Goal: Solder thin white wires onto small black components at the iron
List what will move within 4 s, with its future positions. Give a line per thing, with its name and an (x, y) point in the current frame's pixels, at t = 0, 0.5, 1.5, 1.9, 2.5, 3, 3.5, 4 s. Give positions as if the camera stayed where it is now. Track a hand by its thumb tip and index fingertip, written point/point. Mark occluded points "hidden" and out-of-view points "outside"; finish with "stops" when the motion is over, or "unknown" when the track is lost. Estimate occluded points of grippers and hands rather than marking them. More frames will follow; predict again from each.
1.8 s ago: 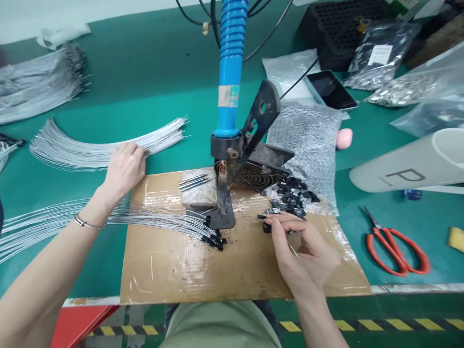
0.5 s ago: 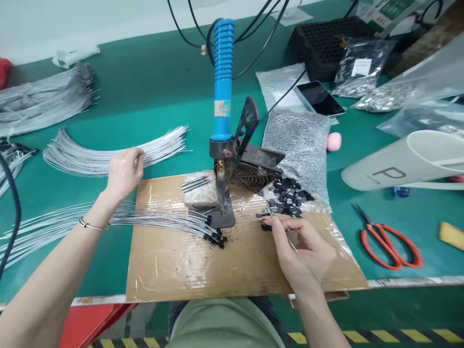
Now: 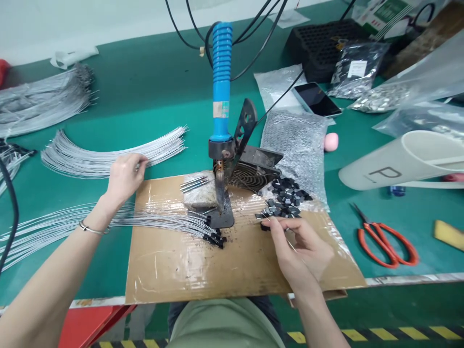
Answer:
pair of thin white wires: hidden (118, 164) (95, 123) (112, 222) (121, 241) (120, 243) (114, 244) (131, 243)
thin solder wire: (290, 245) (290, 244) (300, 245) (276, 266) (284, 304) (285, 309) (289, 299) (268, 267)
left hand: (146, 162)/(149, 163) (145, 159)/(147, 161) (96, 135)/(97, 139) (146, 267)/(140, 279) (175, 254)/(170, 265) (177, 260)/(170, 269) (176, 256)/(177, 262) (175, 264)/(178, 271)
right hand: (272, 220)/(272, 229) (271, 220)/(272, 229) (285, 220)/(281, 225) (260, 256)/(256, 269) (244, 275)/(240, 278) (245, 290)/(239, 289) (246, 277)/(249, 276) (241, 256)/(243, 266)

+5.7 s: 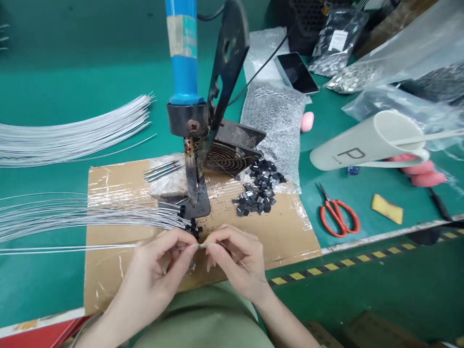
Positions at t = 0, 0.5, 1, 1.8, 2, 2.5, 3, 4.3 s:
pair of thin white wires: (80, 248) (85, 247) (81, 250) (78, 251) (77, 252) (74, 252) (75, 263) (75, 268)
thin solder wire: (233, 257) (237, 258) (233, 220) (233, 243) (233, 242) stops
left hand: (195, 245)/(198, 256) (196, 242)/(197, 253) (192, 237)/(189, 246) (190, 237)/(191, 250) (190, 240)/(191, 251) (192, 240)/(192, 254) (190, 238)/(192, 247) (189, 240)/(190, 250)
right hand: (208, 244)/(206, 254) (204, 240)/(206, 252) (244, 217)/(214, 233) (200, 237)/(197, 240) (201, 237)/(199, 242) (202, 238)/(200, 244) (203, 234)/(199, 240) (202, 238)/(200, 244)

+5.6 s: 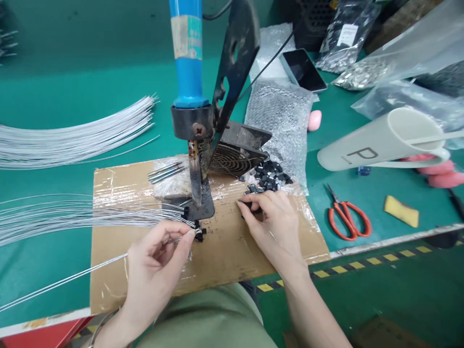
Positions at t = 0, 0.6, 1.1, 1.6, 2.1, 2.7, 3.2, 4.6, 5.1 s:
pair of thin white wires: (81, 274) (85, 267) (87, 261) (88, 260) (88, 260) (89, 251) (90, 245) (87, 243) (86, 244)
thin solder wire: (272, 232) (264, 233) (246, 241) (246, 244) (250, 252) (240, 243) (233, 243) (236, 245) (232, 248)
small black component: (244, 205) (227, 217) (201, 226) (200, 227) (201, 227) (198, 219) (195, 214) stops
left hand: (190, 234)/(194, 237) (190, 232)/(191, 239) (195, 234)/(198, 242) (195, 233)/(197, 242) (196, 231)/(197, 239) (194, 221)/(193, 228) (194, 215)/(190, 223) stops
right hand: (242, 201)/(242, 203) (228, 214)/(225, 214) (205, 224)/(203, 229) (204, 226)/(201, 229) (223, 223)/(206, 217) (232, 227)/(236, 244) (214, 228)/(220, 237) stops

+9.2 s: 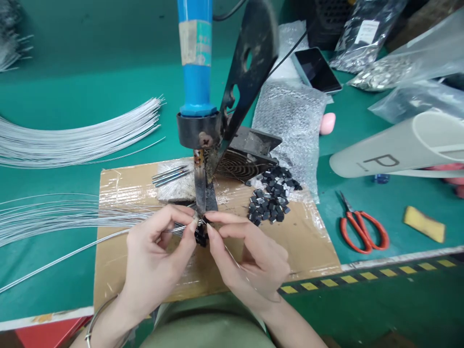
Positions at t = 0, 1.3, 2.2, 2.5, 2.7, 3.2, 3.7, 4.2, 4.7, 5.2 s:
pair of thin white wires: (83, 247) (76, 272) stops
pair of thin white wires: hidden hidden (70, 143) (25, 218) (46, 236) (58, 249) (77, 248) (79, 248) stops
thin solder wire: (232, 257) (308, 226) (305, 230) (276, 231) (237, 259) (241, 266) (240, 265) (239, 234) (244, 259) (244, 258)
left hand: (195, 223)/(197, 232) (122, 163)/(127, 157) (72, 147)/(74, 145) (98, 251)/(85, 265) (125, 254)/(115, 271) (140, 256)/(135, 273) (183, 271)/(190, 248) (195, 244)/(193, 259) stops
right hand: (212, 231)/(213, 241) (334, 217)/(288, 214) (313, 213)/(283, 217) (276, 227)/(258, 235) (214, 262)/(210, 263) (196, 255)/(204, 266) (207, 251)/(210, 268) (245, 228)/(213, 236) (208, 242)/(198, 247) (207, 242)/(197, 247)

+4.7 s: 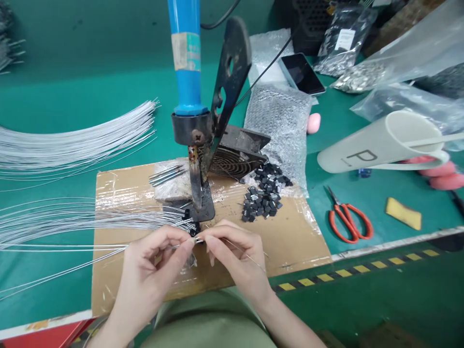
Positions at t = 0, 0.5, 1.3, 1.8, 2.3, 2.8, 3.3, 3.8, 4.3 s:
pair of thin white wires: (80, 247) (81, 248) (80, 250) (80, 249) (82, 249) (82, 248) (83, 252) (83, 252) (82, 264)
thin solder wire: (239, 251) (239, 251) (237, 247) (233, 242) (233, 238) (234, 239) (238, 241) stops

